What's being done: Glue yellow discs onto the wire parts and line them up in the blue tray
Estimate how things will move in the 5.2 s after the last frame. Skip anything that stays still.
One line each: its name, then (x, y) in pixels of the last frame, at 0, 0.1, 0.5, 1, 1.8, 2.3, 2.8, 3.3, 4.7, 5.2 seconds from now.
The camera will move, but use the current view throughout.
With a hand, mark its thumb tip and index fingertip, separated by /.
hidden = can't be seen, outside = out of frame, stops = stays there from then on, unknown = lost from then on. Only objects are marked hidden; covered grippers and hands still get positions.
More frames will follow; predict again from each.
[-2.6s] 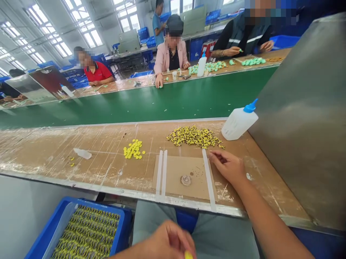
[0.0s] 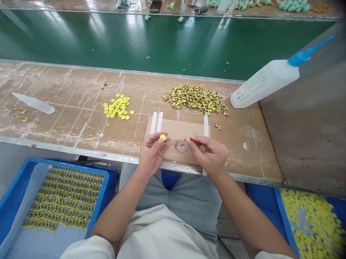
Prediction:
yellow disc: (163, 137) (163, 137) (162, 137) (161, 137) (161, 137) (161, 137) (168, 147) (175, 155) (175, 156) (172, 157)
yellow and black wire part: (187, 140) (186, 140) (186, 141) (186, 141) (186, 141) (186, 141) (198, 143) (182, 153) (178, 155) (175, 158)
left hand: (164, 139)/(161, 134) (164, 139)/(161, 134) (163, 139)/(161, 134) (163, 139)/(159, 134) (162, 139)/(160, 134) (162, 139)/(160, 134) (169, 148)/(167, 142) (173, 154)/(176, 148) (175, 158)/(174, 151) (174, 162)/(171, 152)
right hand: (189, 141)/(190, 138) (189, 141)/(191, 139) (188, 143)/(190, 140) (188, 143)/(189, 140) (189, 143)/(187, 140) (188, 143)/(187, 139) (202, 143)/(207, 139) (186, 156)/(192, 151) (183, 159)/(186, 155) (179, 160)/(181, 156)

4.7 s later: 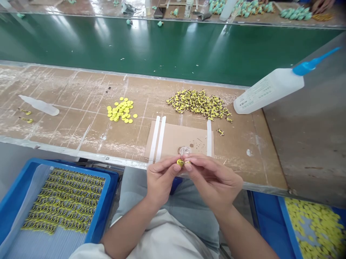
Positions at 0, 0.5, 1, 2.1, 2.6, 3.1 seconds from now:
yellow disc: (180, 163) (177, 164) (178, 163) (166, 167) (163, 175) (137, 173)
yellow and black wire part: (183, 163) (180, 165) (181, 163) (170, 164) (165, 171) (140, 170)
left hand: (180, 165)/(179, 158) (178, 169)/(176, 158) (177, 169)/(179, 155) (169, 171)/(167, 160) (164, 175)/(163, 169) (141, 176)/(136, 170)
right hand: (187, 166)/(191, 163) (184, 167)/(187, 163) (184, 166)/(190, 163) (172, 163)/(176, 159) (164, 170)/(166, 163) (140, 169)/(146, 163)

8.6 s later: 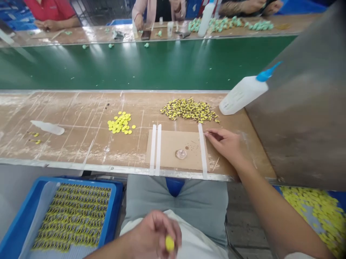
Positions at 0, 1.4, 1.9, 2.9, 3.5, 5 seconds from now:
yellow disc: hidden (151, 160) (149, 160) (160, 162) (169, 166) (167, 168)
yellow and black wire part: hidden (185, 149) (186, 148) (188, 158) (174, 165) (170, 168)
right hand: (208, 135)/(207, 133) (189, 152)/(186, 149) (191, 152)/(188, 149) (192, 157)/(192, 153) (180, 165)/(179, 162) (175, 169)/(173, 168)

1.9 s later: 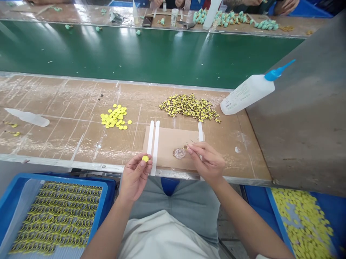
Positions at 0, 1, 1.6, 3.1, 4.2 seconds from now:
yellow disc: (145, 158) (158, 161) (168, 166) (166, 169) (160, 168)
yellow and black wire part: (186, 147) (188, 158) (174, 166) (168, 169) (164, 168)
left hand: (146, 161)/(144, 155) (156, 162)/(158, 156) (168, 170)/(167, 160) (168, 173)/(165, 162) (162, 172)/(158, 169)
right hand: (191, 152)/(188, 147) (193, 157)/(193, 153) (180, 166)/(180, 164) (174, 170)/(174, 170) (169, 171)/(169, 168)

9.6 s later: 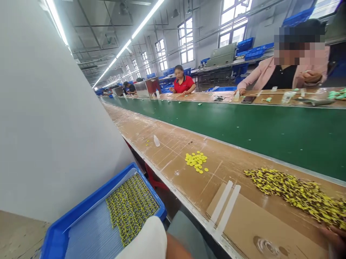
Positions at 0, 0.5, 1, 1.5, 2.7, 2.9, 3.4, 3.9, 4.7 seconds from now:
yellow disc: hidden hidden hidden hidden hidden outside (236, 237) (239, 207) (237, 206)
yellow and black wire part: hidden hidden hidden hidden hidden hidden (331, 237) (283, 242) (279, 241)

